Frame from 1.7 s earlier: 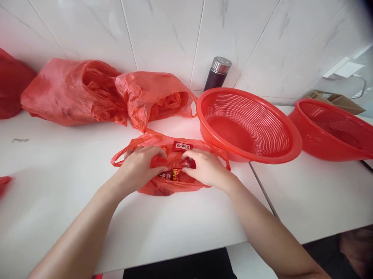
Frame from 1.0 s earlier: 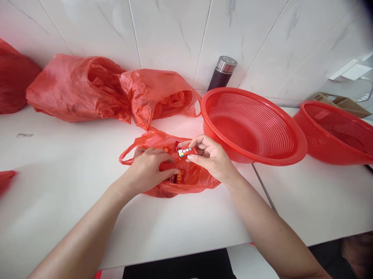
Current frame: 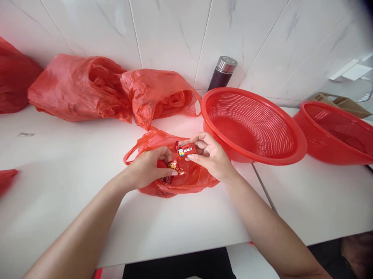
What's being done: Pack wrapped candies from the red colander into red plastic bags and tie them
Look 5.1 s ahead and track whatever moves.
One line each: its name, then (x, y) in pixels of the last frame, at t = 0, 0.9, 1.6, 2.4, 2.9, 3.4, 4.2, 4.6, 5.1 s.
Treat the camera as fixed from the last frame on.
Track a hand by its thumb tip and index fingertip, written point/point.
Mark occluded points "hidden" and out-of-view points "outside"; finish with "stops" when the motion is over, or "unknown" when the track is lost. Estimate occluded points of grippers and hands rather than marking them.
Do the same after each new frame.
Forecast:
red and yellow candy: (176, 167) (176, 164) (177, 155) (174, 145) stops
dark red candy: (166, 179) (166, 179) (166, 179) (168, 171) (183, 149) (182, 151) (181, 146) stops
red and gold candy: hidden hidden hidden hidden (166, 174) (166, 174) (180, 156) stops
left hand: (179, 171)/(170, 166) (177, 169)/(168, 164) (172, 150)/(170, 159) (166, 150)/(159, 155) (162, 145)/(169, 152) (161, 145)/(170, 153) (165, 152)/(162, 157) stops
right hand: (188, 156)/(193, 145) (187, 151)/(185, 142) (185, 153)/(185, 158) (175, 166)/(177, 168) (191, 150)/(194, 148) (193, 151)/(189, 147) (186, 153)/(185, 153) (187, 153)/(185, 152) (187, 154)/(182, 152)

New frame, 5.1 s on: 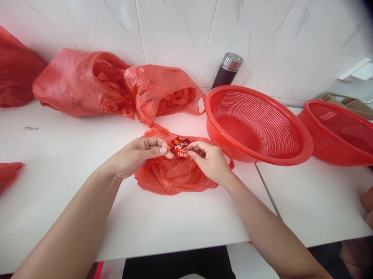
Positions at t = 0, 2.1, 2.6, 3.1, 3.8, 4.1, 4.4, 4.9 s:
red plastic bag: (176, 169) hidden (162, 182) (163, 178) hidden hidden hidden hidden
red and gold candy: (182, 153) (158, 162) (158, 162) (158, 162) hidden hidden hidden hidden
right hand: (190, 152)/(185, 149) (184, 158)/(176, 156) (168, 186)/(165, 168) (204, 160)/(199, 157) unknown

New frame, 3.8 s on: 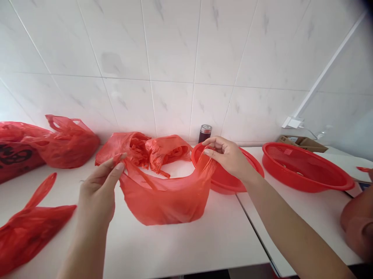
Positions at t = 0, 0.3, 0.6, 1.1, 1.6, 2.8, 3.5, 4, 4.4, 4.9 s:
red plastic bag: (166, 198) (173, 191) (176, 191) (166, 191) (177, 201) (178, 203) (178, 201) (177, 205) (176, 191) (178, 195)
left hand: (124, 164)/(123, 156) (162, 160)/(163, 143) (183, 154)/(181, 164) (176, 175)/(178, 179) (175, 171)/(185, 168) unknown
right hand: (206, 150)/(203, 146) (194, 145)/(192, 141) (166, 144)/(164, 139) (181, 165)/(175, 167) (179, 168)/(174, 170) (195, 198)/(198, 196) (190, 191)/(191, 191) (197, 202)/(204, 212) (194, 192)/(197, 200) (199, 184)/(197, 191)

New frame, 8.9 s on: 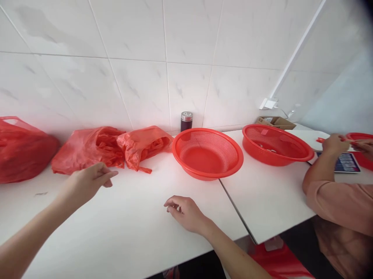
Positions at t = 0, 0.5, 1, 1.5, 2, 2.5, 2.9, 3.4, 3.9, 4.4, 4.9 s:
red plastic bag: hidden hidden hidden (144, 154) (165, 201) (165, 220) (186, 203) (202, 190) (188, 234) (144, 239) (143, 222)
empty red colander: (207, 153) (207, 153) (207, 153) (207, 153) (207, 153) (207, 153) (207, 153) (219, 149) (252, 147) stops
red colander with candies: (276, 145) (276, 145) (276, 145) (276, 145) (276, 145) (276, 145) (277, 144) (266, 123) (193, 159) (198, 159) (197, 160)
left hand: (123, 173)/(113, 177) (132, 165)/(135, 164) (139, 154)/(144, 141) (134, 152)/(141, 143) (153, 155)/(152, 141) (149, 197)/(146, 205) unknown
right hand: (169, 209)/(163, 209) (159, 172)/(155, 171) (148, 156)/(147, 155) (148, 159)/(145, 159) (187, 191)/(186, 184) (206, 204)/(202, 201) (265, 155)/(268, 148) (269, 141)/(264, 137) (221, 186)/(208, 189) (180, 191)/(177, 179) (187, 184)/(187, 181)

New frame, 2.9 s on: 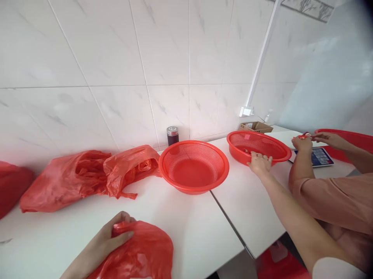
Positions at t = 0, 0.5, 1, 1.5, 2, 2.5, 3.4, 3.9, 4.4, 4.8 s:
red plastic bag: (173, 224) (192, 207) (176, 262) (128, 278) (125, 257) (108, 260) (136, 243) (137, 266) (139, 265) (149, 264)
empty red colander: (194, 167) (203, 161) (235, 154) stops
red colander with candies: (258, 148) (243, 131) (177, 176) (186, 172) stops
right hand: (250, 160)/(251, 153) (248, 148)/(243, 144) (205, 201)/(194, 206) (164, 213)/(160, 200) (170, 204)/(172, 200) (138, 237)/(141, 234) outside/(122, 260) outside (173, 254)/(160, 238) (183, 264)/(161, 241)

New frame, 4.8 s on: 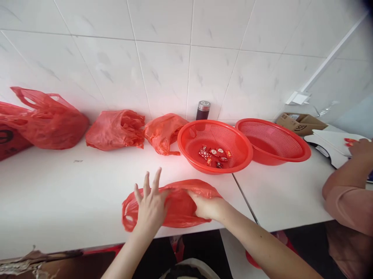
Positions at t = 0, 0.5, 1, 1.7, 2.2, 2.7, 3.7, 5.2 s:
red plastic bag: (174, 205) (183, 204) (191, 209) (193, 200) (194, 197) (194, 199) stops
red and gold candy: hidden hidden hidden (190, 179) (187, 188) (187, 188) hidden hidden
red polka-dot candy packet: (204, 153) (204, 153) (204, 153) (204, 153) (202, 153) (201, 152) (182, 190) (178, 194)
dark wrapped candy: (219, 165) (219, 165) (219, 165) (219, 165) (219, 165) (219, 165) (219, 165) (192, 184)
left hand: (166, 196)/(169, 192) (152, 202)/(166, 189) (161, 213)/(168, 189) (170, 201)/(169, 178) (171, 203)/(169, 178) stops
right hand: (199, 214)/(182, 193) (203, 204)/(188, 200) (206, 174)/(195, 170) (187, 180)/(188, 173) (201, 149)/(195, 147) (201, 156)/(199, 150) (186, 178)/(184, 177) (196, 185)/(189, 179)

